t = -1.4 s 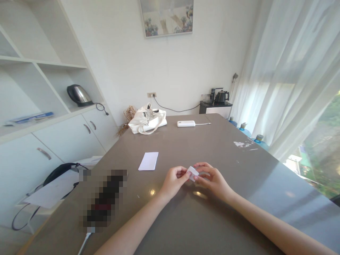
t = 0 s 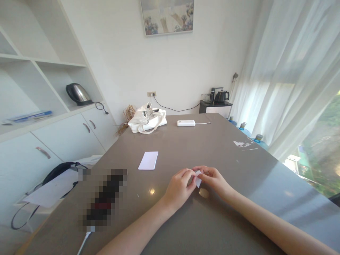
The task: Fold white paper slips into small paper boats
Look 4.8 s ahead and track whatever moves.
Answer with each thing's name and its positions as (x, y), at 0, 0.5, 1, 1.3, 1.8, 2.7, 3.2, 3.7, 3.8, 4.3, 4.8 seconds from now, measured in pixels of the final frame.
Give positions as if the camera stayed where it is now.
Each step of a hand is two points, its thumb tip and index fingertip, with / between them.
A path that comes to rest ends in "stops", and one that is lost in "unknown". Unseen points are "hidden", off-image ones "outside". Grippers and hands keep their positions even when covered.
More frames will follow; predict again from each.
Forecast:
left hand: (196, 178)/(198, 178) (195, 175)/(194, 174) (195, 181)/(199, 183) (200, 183)/(199, 175) (190, 174)/(194, 175) (194, 176)/(194, 179) (195, 174)/(194, 176) (199, 179)/(196, 179) (197, 177)/(194, 179) (196, 174)/(196, 180) (194, 173)/(190, 178)
right hand: (197, 174)/(197, 180) (197, 174)/(195, 175) (197, 175)/(193, 172) (196, 175)/(193, 174) (197, 175)/(195, 174) (196, 177)/(194, 175) (194, 177)/(194, 178) (198, 170)/(197, 175) (197, 172)/(195, 176) stops

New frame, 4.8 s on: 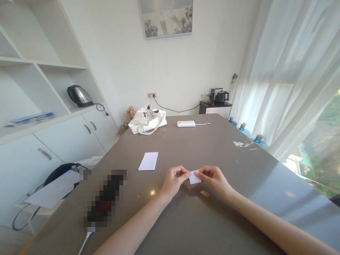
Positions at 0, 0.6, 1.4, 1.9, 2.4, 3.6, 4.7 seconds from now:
left hand: (193, 172)/(190, 177) (189, 170)/(189, 174) (194, 172)/(193, 178) (196, 175)/(196, 171) (193, 174)/(194, 171) stops
right hand: (196, 173)/(195, 178) (195, 173)/(195, 178) (194, 176)/(197, 184) (194, 176)/(194, 182) (196, 173)/(197, 170) (196, 173)/(194, 173) (198, 171)/(197, 170)

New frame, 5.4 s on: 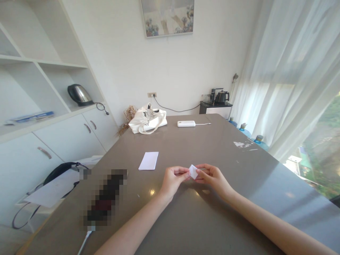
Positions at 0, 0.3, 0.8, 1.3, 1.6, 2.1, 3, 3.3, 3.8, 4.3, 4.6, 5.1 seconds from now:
right hand: (196, 170)/(194, 169) (197, 171)/(194, 168) (197, 172)/(196, 165) (196, 173)/(195, 166) (198, 171)/(194, 174) (195, 174)/(193, 174) (196, 174)/(194, 169) (198, 173)/(195, 174) (198, 173)/(197, 176) (198, 171)/(200, 173) (199, 170)/(201, 172) (199, 171)/(201, 170)

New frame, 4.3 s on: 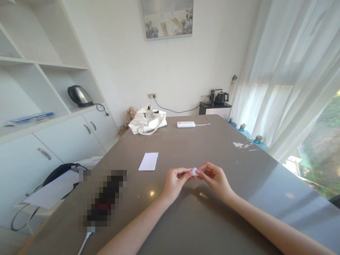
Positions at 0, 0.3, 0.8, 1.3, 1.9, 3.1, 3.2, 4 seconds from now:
left hand: (194, 172)/(195, 170) (191, 169)/(193, 171) (195, 173)/(194, 175) (196, 173)/(195, 177) (197, 176)/(196, 181) (192, 172)/(190, 175) (192, 172)/(189, 174) (195, 174)/(197, 171)
right hand: (197, 171)/(199, 173) (199, 170)/(201, 172) (198, 171)/(200, 170) (196, 173)/(195, 173) (196, 173)/(196, 180) (195, 177)/(193, 175) (196, 177)/(193, 175) (197, 173)/(197, 174)

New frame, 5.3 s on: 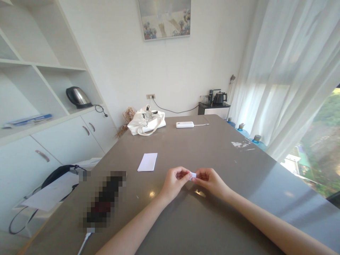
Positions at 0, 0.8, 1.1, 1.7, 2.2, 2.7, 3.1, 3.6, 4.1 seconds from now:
small folded white paper boat: (193, 175) (193, 174) (194, 174) (192, 176) (192, 169) (193, 168) (193, 170) (193, 171) (192, 174)
left hand: (193, 174)/(192, 176) (194, 174)/(192, 179) (194, 173)/(194, 176) (194, 174)/(195, 176) (187, 167)/(186, 168) (186, 167)/(185, 168) (192, 174)/(193, 174) (193, 174)/(192, 175) (195, 175)/(194, 174)
right hand: (192, 180)/(195, 183) (192, 178)/(196, 185) (192, 178)/(197, 186) (195, 173)/(194, 176) (199, 168)/(199, 169) (201, 166)/(201, 168) (200, 169)/(200, 171) (200, 170)/(198, 168) (195, 174)/(195, 173)

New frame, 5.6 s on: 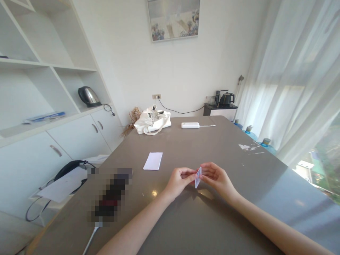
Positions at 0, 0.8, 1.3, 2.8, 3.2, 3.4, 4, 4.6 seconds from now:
small folded white paper boat: (198, 177) (196, 181) (196, 178) (236, 153) stops
left hand: (198, 175)/(199, 174) (198, 178)/(200, 177) (195, 171)/(197, 174) (190, 171)/(192, 171) stops
right hand: (200, 176)/(201, 169) (200, 175)/(198, 173) (203, 173)/(200, 176) (239, 156)/(240, 156) (245, 156)/(242, 156) (243, 156)/(242, 156) (240, 155)/(237, 153) (246, 156)/(242, 155)

